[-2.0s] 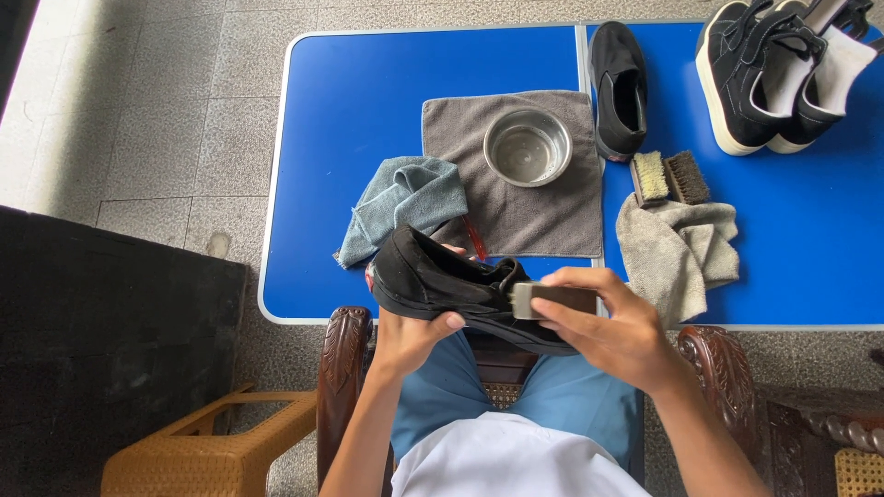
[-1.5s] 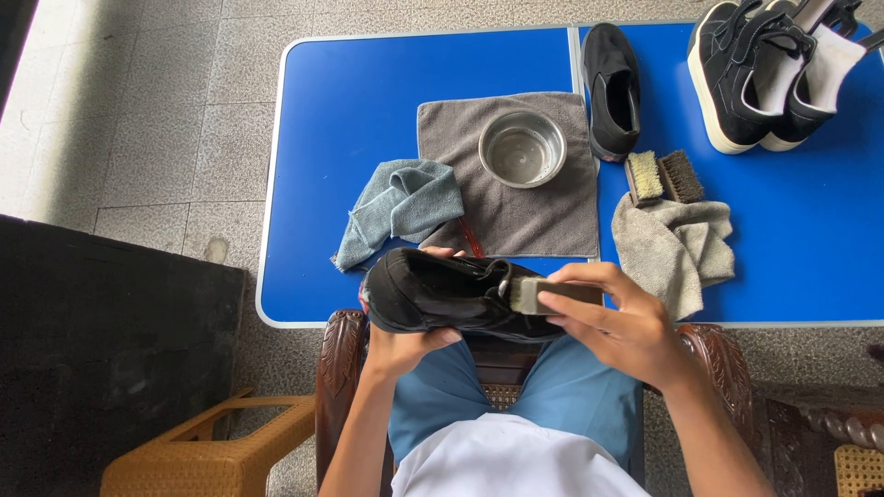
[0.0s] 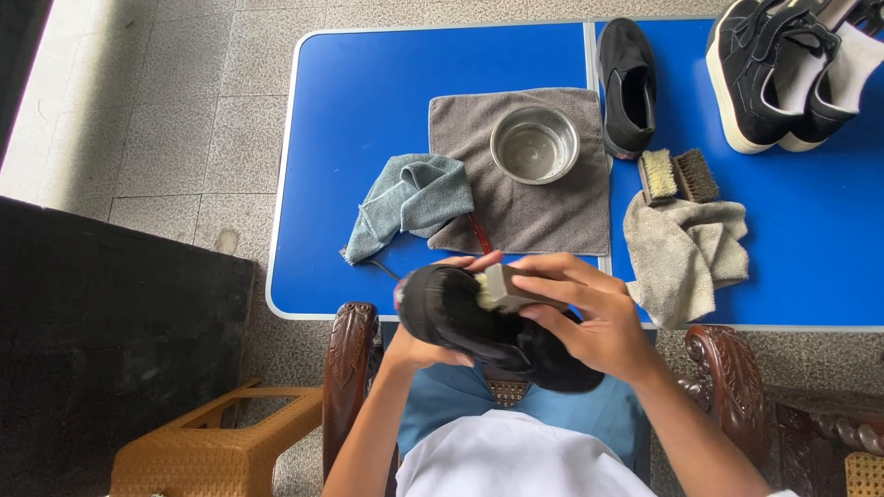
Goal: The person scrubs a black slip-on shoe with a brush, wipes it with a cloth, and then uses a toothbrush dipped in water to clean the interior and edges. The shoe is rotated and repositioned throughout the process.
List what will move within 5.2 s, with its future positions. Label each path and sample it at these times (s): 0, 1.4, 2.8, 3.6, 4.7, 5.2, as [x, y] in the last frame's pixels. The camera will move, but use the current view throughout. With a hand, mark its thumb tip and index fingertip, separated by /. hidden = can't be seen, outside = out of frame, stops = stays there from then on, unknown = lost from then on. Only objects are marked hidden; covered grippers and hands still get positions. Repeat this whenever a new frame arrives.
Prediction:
black slip-on shoe with white toe spot: [495, 331] [444, 279] [371, 291] [404, 311] [424, 303] [409, 294]
narrow brush with yellow bristles: [518, 287] [558, 236] [568, 218] stops
light blue cloth: [409, 202] [409, 202] [388, 198] [307, 303] [427, 293] [443, 271]
left hand: [483, 384]/[481, 260] [460, 308]/[386, 235] [381, 306]/[310, 266] [445, 323]/[403, 262] [474, 321]/[400, 232] [378, 287]/[361, 223]
right hand: [526, 309]/[518, 279] [576, 219]/[565, 222] [431, 212]/[419, 207] [409, 319]/[387, 294] [496, 283]/[477, 264] [479, 337]/[472, 328]

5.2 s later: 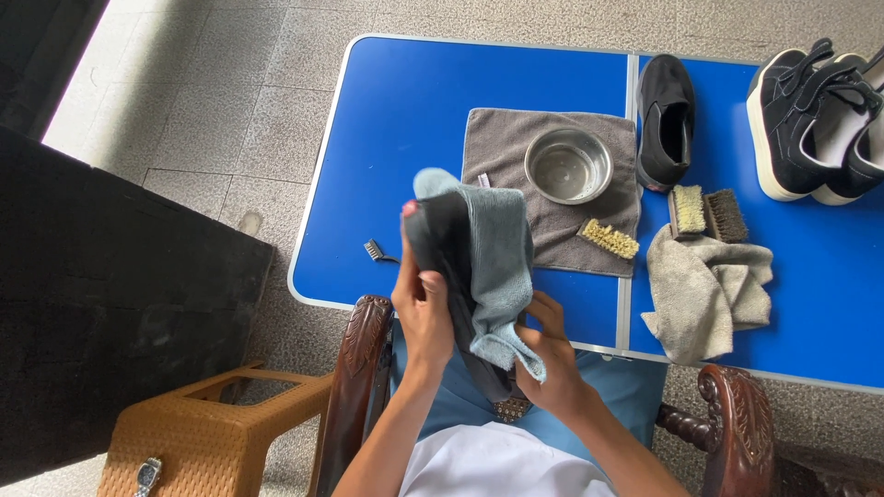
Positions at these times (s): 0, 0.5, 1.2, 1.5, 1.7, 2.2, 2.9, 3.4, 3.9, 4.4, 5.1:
black slip-on shoe with white toe spot: [453, 290] [456, 292] [443, 299] [422, 293] [428, 301] [446, 308] [442, 324] [480, 320] [487, 322] [436, 273] [420, 294]
light blue cloth: [497, 269] [547, 297] [542, 303] [495, 301] [531, 293] [537, 296] [536, 296] [552, 294] [575, 282] [509, 295] [528, 303]
left hand: [429, 278]/[411, 218] [418, 273]/[445, 244] [377, 266]/[450, 228] [360, 262]/[427, 215] [355, 262]/[424, 218] [384, 264]/[455, 226] [375, 259]/[438, 222] [455, 294]/[484, 289] [505, 309]/[486, 240] [408, 253]/[407, 228] [337, 267]/[406, 218]
right hand: [509, 343]/[503, 333] [534, 337]/[526, 332] [539, 344]/[539, 327] [502, 356]/[494, 349] [558, 326]/[561, 344] [563, 326]/[555, 325] [571, 344]/[570, 318] [553, 320]/[565, 295] [587, 296]/[593, 263] [508, 365]/[511, 337] [581, 347]/[567, 317]

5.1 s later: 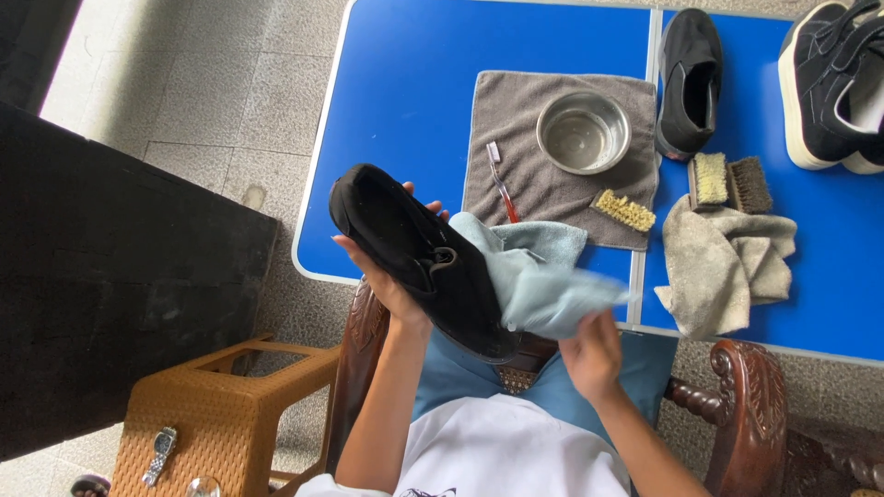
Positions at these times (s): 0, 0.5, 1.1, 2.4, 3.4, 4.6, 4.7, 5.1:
black slip-on shoe with white toe spot: [425, 265] [412, 259] [406, 257] [397, 239] [322, 242] [485, 237] [490, 232] [511, 235]
light blue cloth: [539, 276] [523, 270] [507, 281] [515, 281] [386, 129] [398, 151] stops
left hand: [338, 237]/[411, 184] [332, 251]/[394, 188] [336, 260]/[400, 193] [329, 246]/[370, 197] [271, 271]/[222, 267] [434, 225]/[497, 225] [447, 226]/[488, 213] [521, 279]/[479, 203]
right hand: [591, 321]/[578, 290] [560, 316]/[543, 287] [502, 335]/[484, 322] [510, 351]/[499, 338] [447, 103]/[443, 97] [508, 247]/[525, 198] [499, 269]/[507, 216] [529, 230]/[526, 223]

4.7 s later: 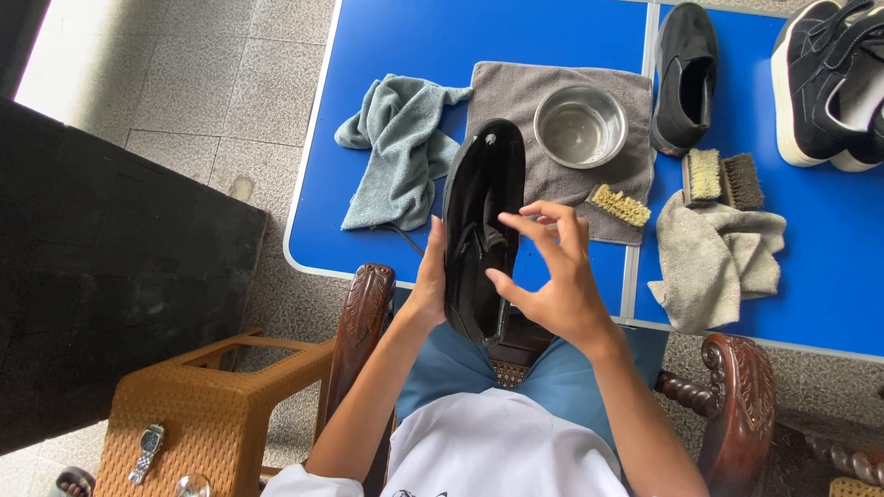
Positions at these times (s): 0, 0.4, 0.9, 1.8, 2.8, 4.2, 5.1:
black slip-on shoe with white toe spot: [483, 228] [505, 232] [502, 209] [441, 162] [447, 167] stops
red-handled toothbrush: hidden hidden hidden hidden [598, 152] [606, 138] [611, 135]
left hand: [441, 222]/[481, 209] [515, 276]/[472, 198] [495, 231]/[464, 170] [435, 167]/[416, 123] [439, 170]/[421, 128] stops
right hand: [494, 266]/[502, 213] [524, 227]/[521, 219] [516, 215]/[509, 209] [562, 204]/[555, 197] [623, 166]/[615, 165] [628, 156]/[622, 153] [627, 161]/[625, 158]

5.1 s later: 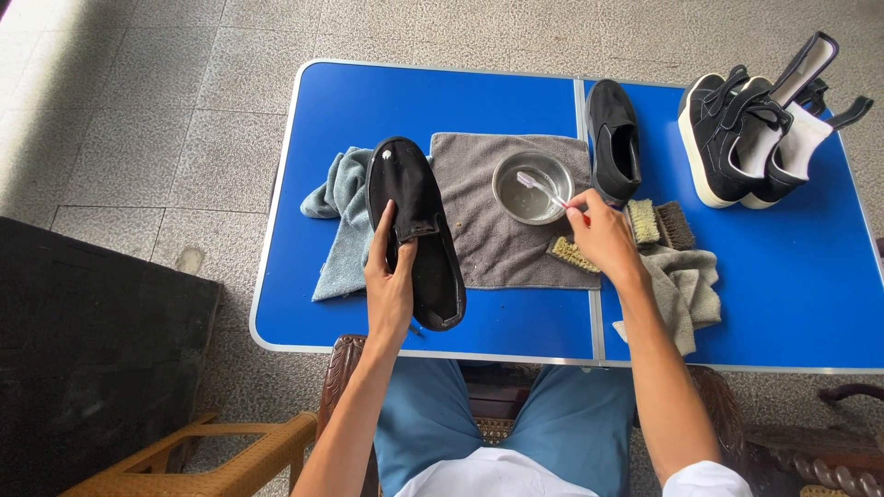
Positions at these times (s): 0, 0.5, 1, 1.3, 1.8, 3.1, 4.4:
black slip-on shoe with white toe spot: [417, 232] [418, 230] [413, 226] [416, 228] [415, 229] [418, 225] [442, 237]
red-handled toothbrush: [555, 197] [561, 201] [561, 204] [629, 168] [572, 200] [470, 286] hidden
left hand: [409, 237]/[388, 200] [407, 235]/[388, 199] [418, 237]/[390, 199] [426, 243]/[393, 202] [433, 244]/[401, 205] [417, 241]/[393, 208] [439, 251]/[418, 221]
right hand: [569, 212]/[567, 209] [578, 218]/[576, 215] [582, 219]/[579, 215] [626, 197]/[625, 189] [593, 219]/[588, 214] [492, 300]/[485, 303] [490, 266]/[479, 265]

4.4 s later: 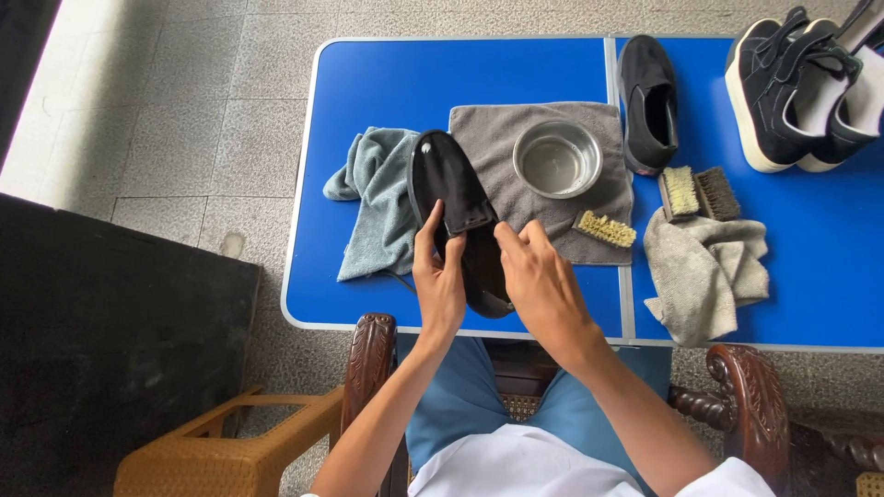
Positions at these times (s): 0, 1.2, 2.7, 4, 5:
black slip-on shoe with white toe spot: [460, 221] [488, 161] [490, 167] [488, 162] [497, 164]
red-handled toothbrush: hidden [518, 233] [512, 247] [534, 286] [525, 233]
left hand: [456, 235]/[436, 205] [479, 180]/[492, 146] [462, 197]/[520, 166] [478, 199]/[514, 162] [478, 195]/[533, 169]
right hand: [510, 250]/[499, 249] [533, 253]/[518, 239] [519, 267]/[525, 277] [545, 316]/[540, 308] [533, 272]/[529, 237]

